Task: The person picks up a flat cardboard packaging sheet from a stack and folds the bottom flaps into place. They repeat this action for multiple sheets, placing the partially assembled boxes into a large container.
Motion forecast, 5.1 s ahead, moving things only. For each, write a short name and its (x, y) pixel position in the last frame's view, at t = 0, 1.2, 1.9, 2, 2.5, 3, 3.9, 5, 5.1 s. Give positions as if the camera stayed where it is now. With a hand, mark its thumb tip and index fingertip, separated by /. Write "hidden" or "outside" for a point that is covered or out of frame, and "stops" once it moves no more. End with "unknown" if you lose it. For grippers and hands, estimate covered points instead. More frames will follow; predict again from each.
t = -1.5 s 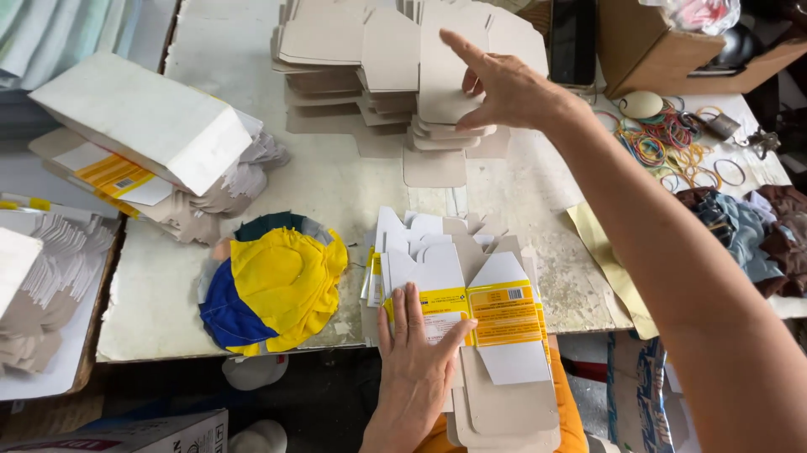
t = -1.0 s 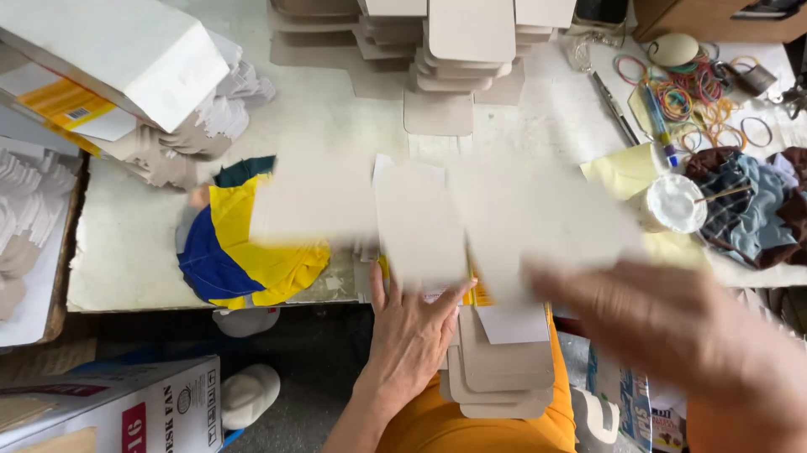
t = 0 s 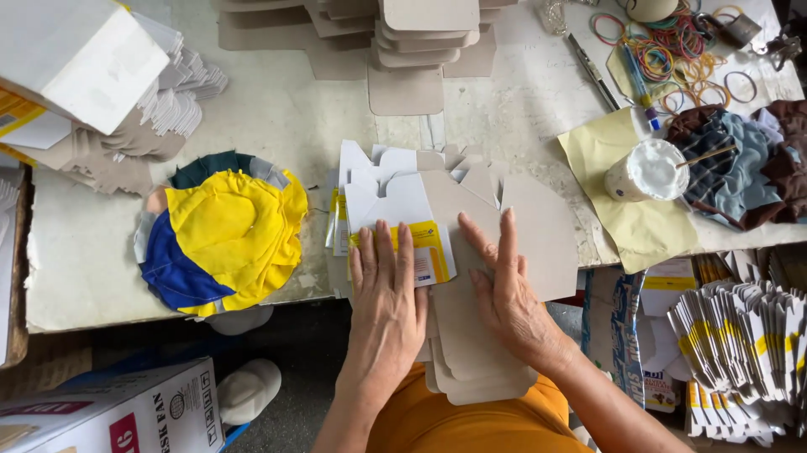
die-cut carton sheet with yellow print: (451, 258) (466, 280) (472, 268) (467, 266) (458, 266) (459, 267) (461, 268) (450, 268) (451, 266)
left hand: (399, 283)/(392, 223) (441, 304)/(431, 257) (446, 302)/(430, 256) (447, 303)/(430, 255) (450, 304)/(427, 251) (448, 304)/(429, 253) (448, 299)/(427, 256) (441, 302)/(416, 250) (443, 300)/(417, 250)
right hand: (474, 280)/(499, 215) (685, 199)/(654, 169) (591, 208)/(589, 178) (502, 262)/(490, 233) (486, 268)/(467, 260) (481, 254)/(465, 242) (533, 279)/(604, 171) (487, 257)/(517, 198) (483, 257)/(512, 200)

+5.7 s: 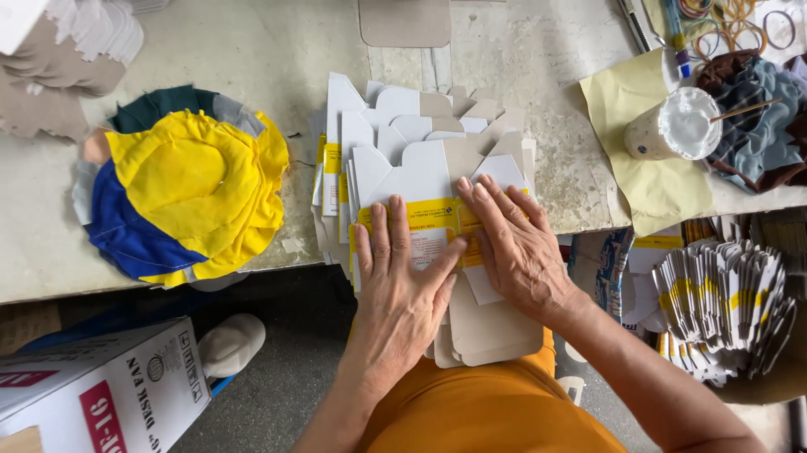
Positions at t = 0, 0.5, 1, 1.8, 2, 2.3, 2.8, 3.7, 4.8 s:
die-cut carton sheet with yellow print: hidden outside outside (446, 222) (437, 226) (445, 226) (461, 225) (463, 230) (456, 225)
left hand: (455, 279)/(464, 232) (448, 274)/(456, 234) (445, 273)/(451, 238) (423, 291)/(424, 274) (416, 299)/(417, 285) (367, 266)/(373, 258) (437, 264)/(413, 197) (442, 263)/(414, 199) (441, 264)/(418, 193)
right hand: (484, 230)/(479, 185) outside outside (478, 256)/(505, 166) (449, 258)/(467, 191) (454, 249)/(491, 184) (494, 218)/(547, 150) (497, 230)/(471, 213) (478, 220)/(494, 150)

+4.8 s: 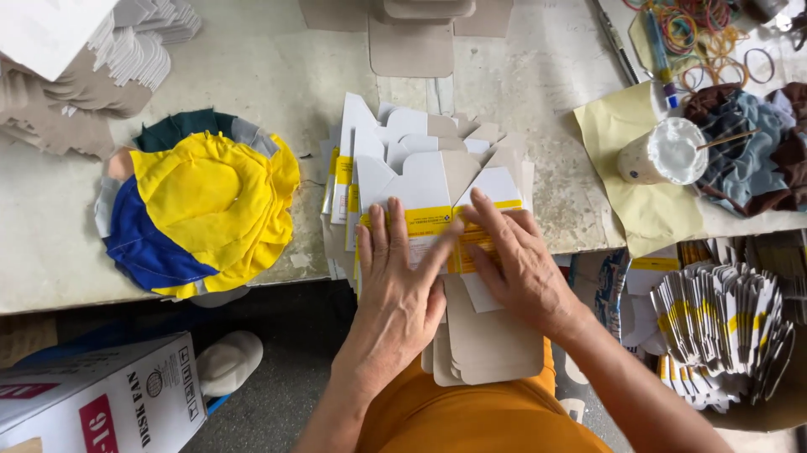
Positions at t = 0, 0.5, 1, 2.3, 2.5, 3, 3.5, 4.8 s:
die-cut carton sheet with yellow print: hidden hidden outside (452, 247) (452, 246) (465, 252) stops
left hand: (444, 282)/(423, 214) (438, 281)/(456, 239) (437, 286)/(453, 241) (399, 287)/(366, 235) (387, 288)/(370, 263) (443, 287)/(424, 220) (443, 284)/(421, 221) (442, 281)/(421, 218)

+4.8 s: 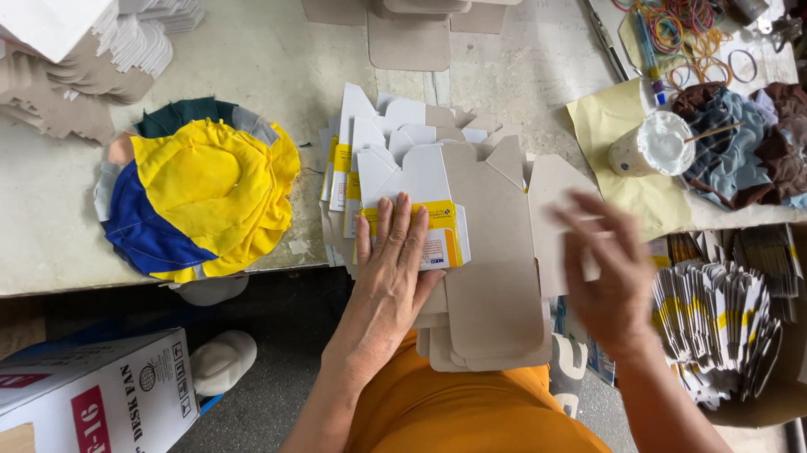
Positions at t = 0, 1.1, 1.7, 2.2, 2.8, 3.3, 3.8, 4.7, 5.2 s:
die-cut carton sheet with yellow print: (460, 242) (452, 256) (455, 236) (463, 248) (463, 248) (463, 248) (463, 248) hidden hidden
stack of folded cartons: (426, 216) (426, 216) (426, 216) (426, 216) (426, 216) (426, 216) (451, 211) (562, 156) (553, 158)
round yellow and blue cloth pad: (198, 193) (198, 193) (198, 193) (180, 200) (412, 305) outside hidden hidden hidden
left hand: (436, 272)/(414, 209) (430, 280)/(449, 237) (434, 268)/(429, 209) (233, 197)/(221, 148) (439, 277)/(441, 233) (208, 312)/(200, 247) (388, 187)/(329, 151) (534, 203)/(492, 115) (535, 245)/(362, 83)
right hand: (560, 243)/(535, 221) (496, 177)/(517, 66) (475, 238)/(499, 173) (470, 237)/(502, 167) (471, 238)/(493, 177) (471, 236)/(500, 174) (494, 205)/(564, 124) unknown

